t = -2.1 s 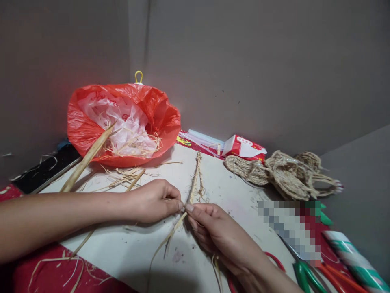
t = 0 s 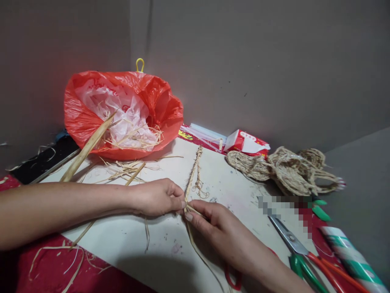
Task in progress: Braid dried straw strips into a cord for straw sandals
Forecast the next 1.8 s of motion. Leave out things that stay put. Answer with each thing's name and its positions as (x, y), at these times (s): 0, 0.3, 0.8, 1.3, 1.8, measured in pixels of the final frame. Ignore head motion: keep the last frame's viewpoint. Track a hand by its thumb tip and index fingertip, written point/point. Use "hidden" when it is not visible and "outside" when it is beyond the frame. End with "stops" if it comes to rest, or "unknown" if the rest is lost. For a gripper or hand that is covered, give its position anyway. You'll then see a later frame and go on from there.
left hand: (187, 206)/(177, 213) (188, 207)/(178, 216) (199, 208)/(182, 213) (195, 208)/(180, 213) (199, 209)/(184, 216)
right hand: (185, 210)/(189, 227) (183, 208)/(186, 229) (177, 223)/(174, 226) (193, 230)/(203, 250) (184, 199)/(197, 226)

